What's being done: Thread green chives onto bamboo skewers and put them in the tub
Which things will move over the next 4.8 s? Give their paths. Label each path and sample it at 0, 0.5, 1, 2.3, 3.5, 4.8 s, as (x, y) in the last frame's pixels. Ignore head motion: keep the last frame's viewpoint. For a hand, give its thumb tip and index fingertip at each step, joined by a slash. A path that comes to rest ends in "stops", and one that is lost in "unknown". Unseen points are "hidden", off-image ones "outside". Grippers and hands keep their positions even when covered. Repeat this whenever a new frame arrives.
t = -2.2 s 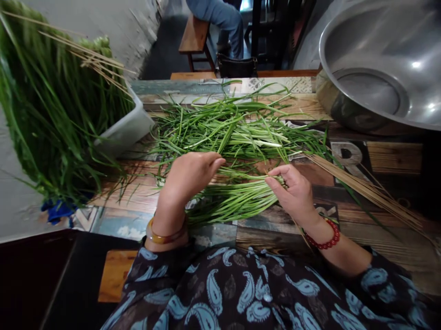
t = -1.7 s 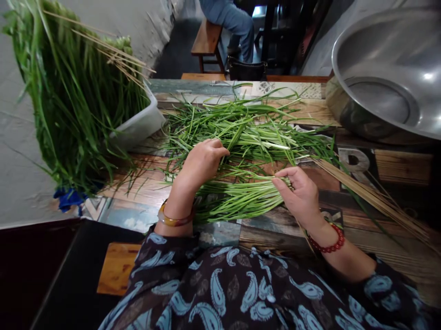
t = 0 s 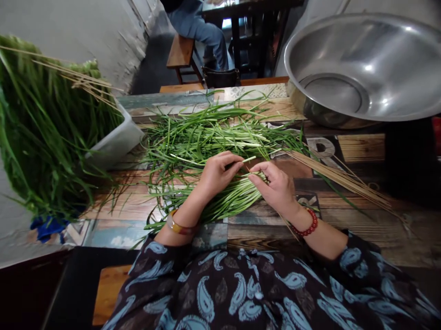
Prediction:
single green chive stalk: (203, 168) (210, 175) (210, 176) (212, 188) hidden hidden
single green chive stalk: hidden hidden hidden hidden (163, 177) (211, 178)
left hand: (242, 163)/(245, 164) (241, 166)/(245, 168) (243, 168)/(247, 170) (248, 176)/(251, 178) (162, 154)/(162, 157) (242, 166)/(246, 169)

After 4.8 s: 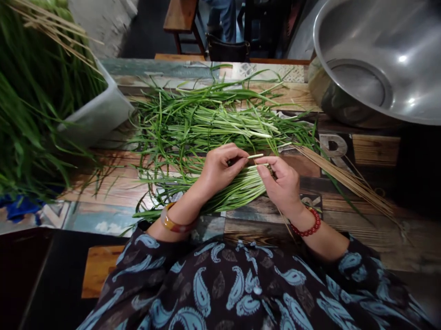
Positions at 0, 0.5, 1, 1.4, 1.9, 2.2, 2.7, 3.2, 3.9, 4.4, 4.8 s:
single green chive stalk: (210, 169) (210, 170) (211, 170) (212, 173) (212, 178) (212, 180) hidden hidden hidden hidden hidden
single green chive stalk: hidden hidden hidden hidden hidden hidden (216, 134) (207, 140) (208, 169) (210, 171) (211, 172)
left hand: (247, 158)/(250, 162) (247, 159)/(252, 162) (248, 161)/(253, 164) (250, 163)/(252, 167) (250, 167)/(254, 166) (253, 171)/(254, 175) (233, 135)/(236, 132) (237, 139)/(237, 142) (246, 159)/(250, 162) (248, 162)/(252, 165) (249, 162)/(252, 166)
right hand: (259, 167)/(255, 164) (259, 167)/(254, 165) (259, 167)/(254, 165) (259, 166)/(264, 149) (266, 166)/(256, 161) (258, 167)/(256, 168) (257, 169)/(256, 167) stops

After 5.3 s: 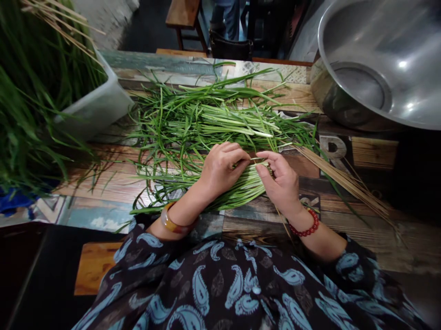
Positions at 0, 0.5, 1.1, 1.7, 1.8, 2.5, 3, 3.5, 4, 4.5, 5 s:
bamboo skewer threaded with green chives: (240, 189) (240, 191) (234, 186) (235, 185) (234, 185) (239, 187) (240, 188) (240, 189) (240, 190) (238, 190) (220, 176)
single green chive stalk: hidden hidden hidden hidden (215, 129) (211, 162) (214, 166) (215, 166) (215, 169) (215, 171) hidden
left hand: (249, 159)/(248, 163) (250, 166)/(252, 169) (232, 136)/(235, 132) (234, 135)/(235, 133) (235, 132)/(234, 132) (244, 155)/(248, 156) (248, 157)/(249, 159) (250, 157)/(249, 160) (250, 159)/(249, 162) (249, 162)/(249, 166) (245, 156)/(228, 153)
right hand: (258, 166)/(257, 156) (260, 165)/(259, 163) (257, 167)/(255, 164) (257, 166)/(255, 163) (257, 165)/(256, 163) (259, 167)/(258, 160) (259, 166)/(257, 161) (258, 166)/(258, 161) (259, 166)/(258, 157) (259, 163)/(257, 160) (278, 164)/(267, 141)

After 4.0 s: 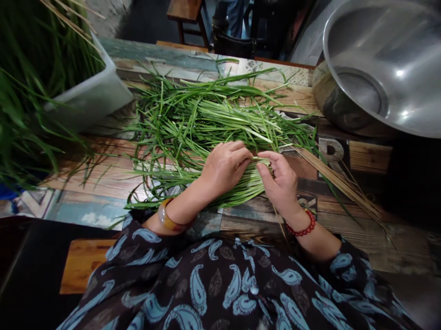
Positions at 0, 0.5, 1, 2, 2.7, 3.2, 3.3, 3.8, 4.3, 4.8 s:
bamboo skewer threaded with green chives: (239, 189) (238, 189) (221, 173) hidden hidden hidden hidden (149, 304) hidden hidden
left hand: (251, 158)/(250, 161) (249, 161)/(250, 165) (248, 155)/(230, 150) unknown
right hand: (260, 166)/(259, 156) (259, 162)/(258, 159) (281, 164)/(270, 140) unknown

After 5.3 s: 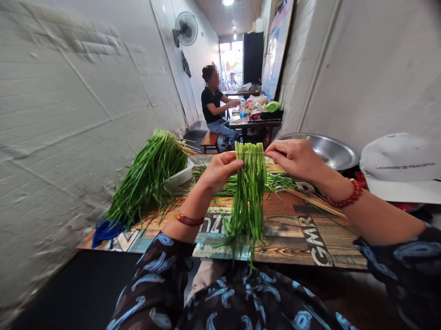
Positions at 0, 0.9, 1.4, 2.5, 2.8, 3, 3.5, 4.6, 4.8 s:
bamboo skewer threaded with green chives: (249, 188) (246, 186) (241, 171) (240, 191) (248, 201) (249, 204) (254, 205) stops
left hand: (247, 162)/(250, 160) (237, 169)/(240, 155) (224, 185)/(229, 177) (222, 185)/(223, 177) (228, 213)/(233, 204) (236, 241)/(243, 234) (264, 194)/(266, 188) (260, 172)/(262, 174) (265, 174)/(267, 175)
right hand: (266, 154)/(267, 160) (263, 151)/(262, 157) (263, 134)/(261, 139) (269, 186)/(272, 188) (275, 202)/(280, 205) (277, 206)/(281, 209) (279, 210)/(280, 211) (268, 193)/(265, 194) (268, 193)/(265, 194)

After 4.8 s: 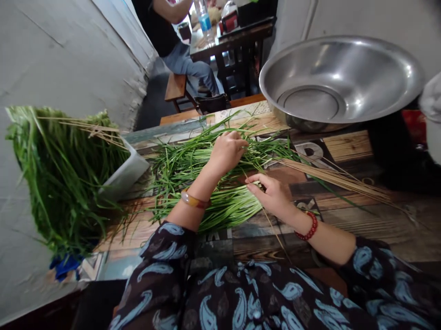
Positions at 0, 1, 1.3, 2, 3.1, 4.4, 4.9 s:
single green chive stalk: hidden hidden hidden (205, 184) hidden (209, 193) (209, 193)
left hand: (244, 149)/(248, 148) (230, 167)/(236, 161) (230, 206)/(236, 205) (238, 174)/(240, 172) (234, 174)/(235, 156) (239, 179)/(237, 183) (238, 179)/(237, 183)

